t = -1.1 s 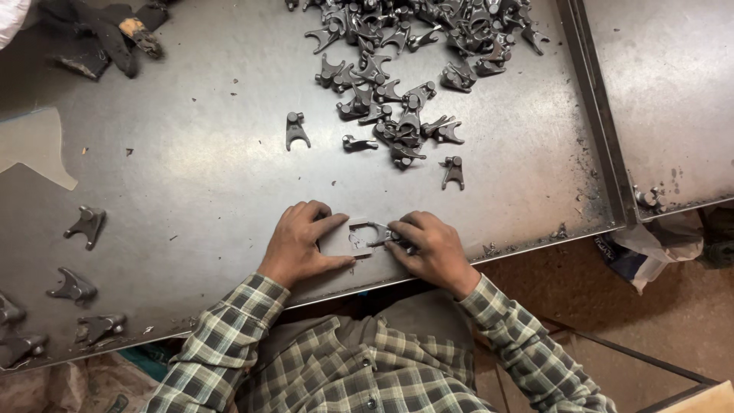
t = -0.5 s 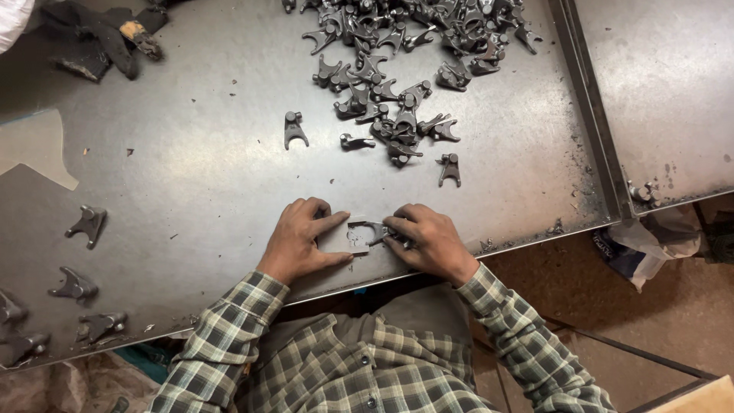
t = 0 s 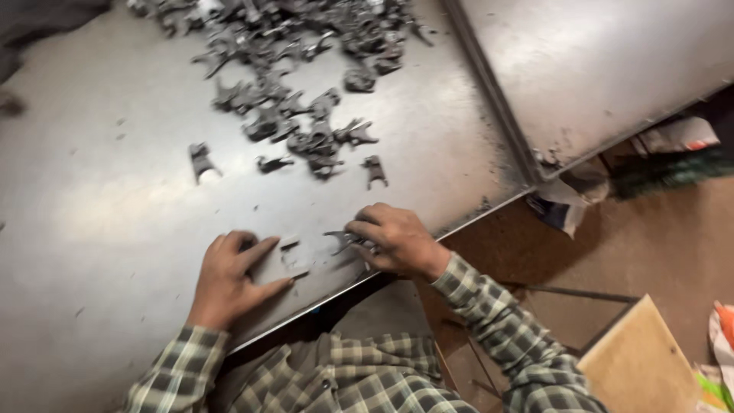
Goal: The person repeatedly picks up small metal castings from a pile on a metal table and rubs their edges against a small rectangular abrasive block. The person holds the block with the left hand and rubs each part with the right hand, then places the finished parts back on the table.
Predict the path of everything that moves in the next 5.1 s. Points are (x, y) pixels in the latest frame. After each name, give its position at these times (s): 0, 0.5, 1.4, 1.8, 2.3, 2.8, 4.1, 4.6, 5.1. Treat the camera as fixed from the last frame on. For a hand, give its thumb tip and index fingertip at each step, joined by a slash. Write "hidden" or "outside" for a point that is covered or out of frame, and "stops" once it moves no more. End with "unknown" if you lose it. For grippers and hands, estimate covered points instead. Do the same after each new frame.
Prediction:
small forked metal casting: (375, 171) (375, 171) (313, 247) (479, 169) hidden hidden hidden hidden hidden
small forked metal casting: (323, 168) (323, 168) (323, 168) (323, 168) (316, 181) (365, 205) (321, 242) hidden hidden
small forked metal casting: hidden hidden hidden hidden (252, 183) (252, 183) (252, 183) (252, 183) (249, 246)
right hand: (367, 246)/(360, 226) (415, 169)/(383, 158) (330, 252)/(321, 236) (445, 167)/(475, 139) (300, 203)/(303, 190) (359, 213)/(363, 201) (329, 248)/(325, 229) (348, 192)/(364, 163) (336, 240)/(334, 219)

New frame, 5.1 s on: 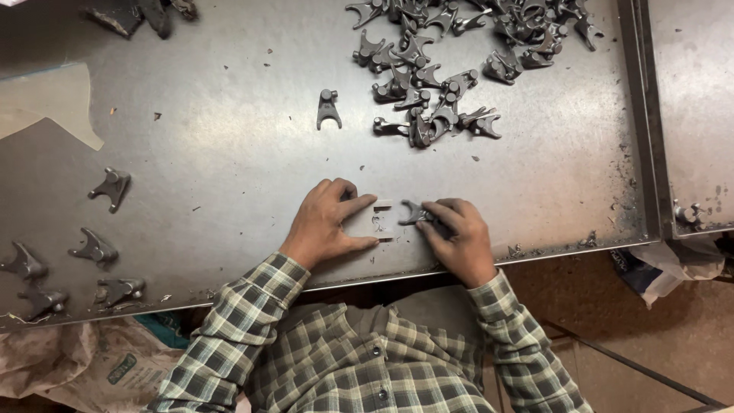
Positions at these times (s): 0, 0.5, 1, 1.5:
small forked metal casting: (417, 213) (472, 224) hidden hidden
small forked metal casting: (390, 127) (390, 127) (387, 126) (431, 204)
right hand: (424, 225)/(429, 205) (482, 234)/(484, 212) (406, 139)/(375, 118) (427, 207)/(441, 189)

